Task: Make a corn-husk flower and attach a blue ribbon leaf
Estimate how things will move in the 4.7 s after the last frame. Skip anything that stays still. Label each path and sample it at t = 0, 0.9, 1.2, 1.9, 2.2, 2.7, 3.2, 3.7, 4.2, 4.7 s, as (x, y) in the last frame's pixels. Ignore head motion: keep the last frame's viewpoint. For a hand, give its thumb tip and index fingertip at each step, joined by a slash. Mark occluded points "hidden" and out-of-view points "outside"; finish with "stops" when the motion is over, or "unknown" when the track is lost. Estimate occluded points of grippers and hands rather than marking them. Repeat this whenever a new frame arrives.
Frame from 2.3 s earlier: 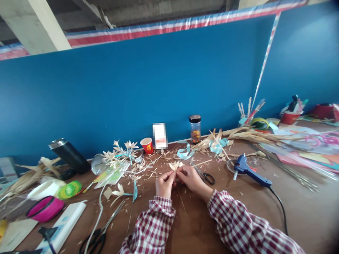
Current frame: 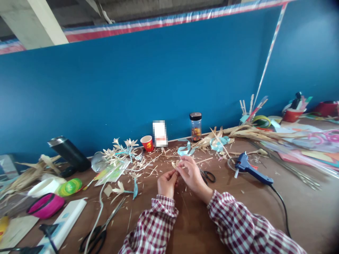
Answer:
right hand: (178, 167)/(178, 168) (182, 167)/(177, 163) (183, 166)/(176, 164) (181, 166)/(179, 165) (181, 164)/(180, 161) (179, 169)/(176, 169) stops

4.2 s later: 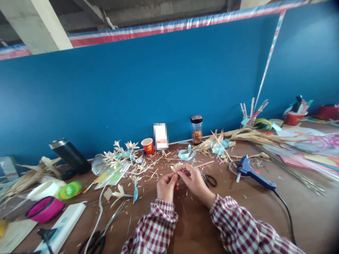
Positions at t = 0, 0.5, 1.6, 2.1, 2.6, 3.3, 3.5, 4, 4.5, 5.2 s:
blue hot glue gun: (250, 171) (250, 171) (250, 171) (250, 171) (250, 171) (250, 171) (250, 171) (254, 164) (205, 175) (192, 176)
right hand: (180, 172)/(178, 172) (179, 172)/(177, 173) (179, 173)/(178, 173) (180, 172)/(179, 172) (183, 171)/(182, 173) (214, 190)/(207, 182) (253, 181)/(249, 173) (260, 173)/(258, 164) (209, 180)/(208, 188) (196, 180)/(197, 189)

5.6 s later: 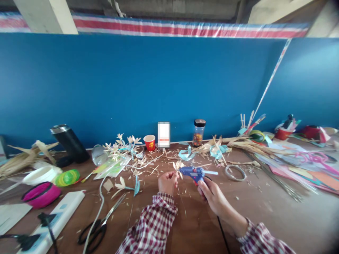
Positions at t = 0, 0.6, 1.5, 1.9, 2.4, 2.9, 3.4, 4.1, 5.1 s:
blue hot glue gun: (197, 175) (197, 175) (198, 175) (198, 175) (198, 175) (198, 175) (198, 175) (221, 176) (248, 178)
right hand: (199, 180)/(199, 188) (200, 182)/(200, 189) (201, 182)/(202, 190) (201, 181)/(200, 189) (200, 181)/(199, 189) (201, 182)/(201, 191) (201, 181)/(200, 189) (228, 184)/(227, 176) (190, 175)/(187, 177)

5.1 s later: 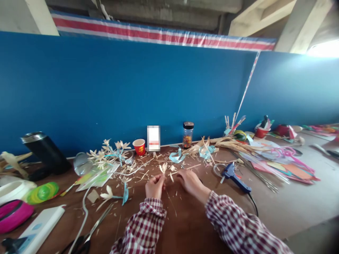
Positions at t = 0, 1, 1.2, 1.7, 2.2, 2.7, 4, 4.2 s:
left hand: (165, 175)/(164, 175) (166, 175)/(165, 175) (166, 175)/(166, 175) (169, 176)/(167, 174) (170, 179)/(170, 175) (171, 179)/(172, 177) (171, 178)/(173, 181) (170, 177)/(173, 182)
right hand: (180, 177)/(178, 180) (175, 178)/(173, 178) (175, 174)/(175, 175) (170, 170)/(171, 173) stops

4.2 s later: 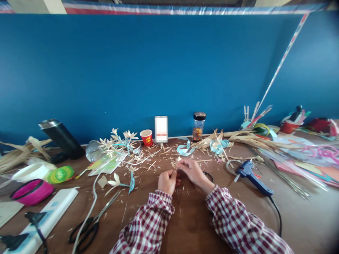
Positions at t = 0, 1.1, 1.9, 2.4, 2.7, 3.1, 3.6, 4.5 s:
left hand: (177, 170)/(180, 175) (177, 171)/(180, 177) (177, 171)/(180, 176) (176, 171)/(179, 177) (176, 171)/(179, 177) (174, 169)/(178, 174) (173, 168)/(177, 172) (174, 167)/(176, 168)
right hand: (178, 165)/(178, 167) (178, 165)/(178, 168) (177, 166)/(178, 168) (177, 166)/(177, 169) (177, 166)/(176, 168) (179, 162)/(180, 161) (175, 167)/(174, 168) (175, 167)/(174, 169)

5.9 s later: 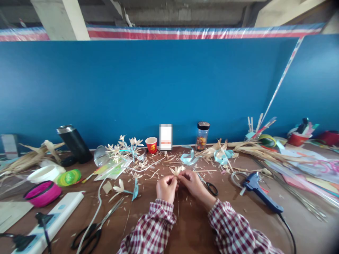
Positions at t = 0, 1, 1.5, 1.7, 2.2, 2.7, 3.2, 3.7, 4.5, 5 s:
right hand: (178, 175)/(178, 179) (177, 176)/(177, 180) (179, 173)/(178, 177) (179, 174)/(178, 177) (178, 175)/(178, 178) (179, 174)/(178, 177) (178, 175)/(179, 178) (178, 174)/(178, 177) (182, 172)/(182, 171) (183, 171)/(183, 166)

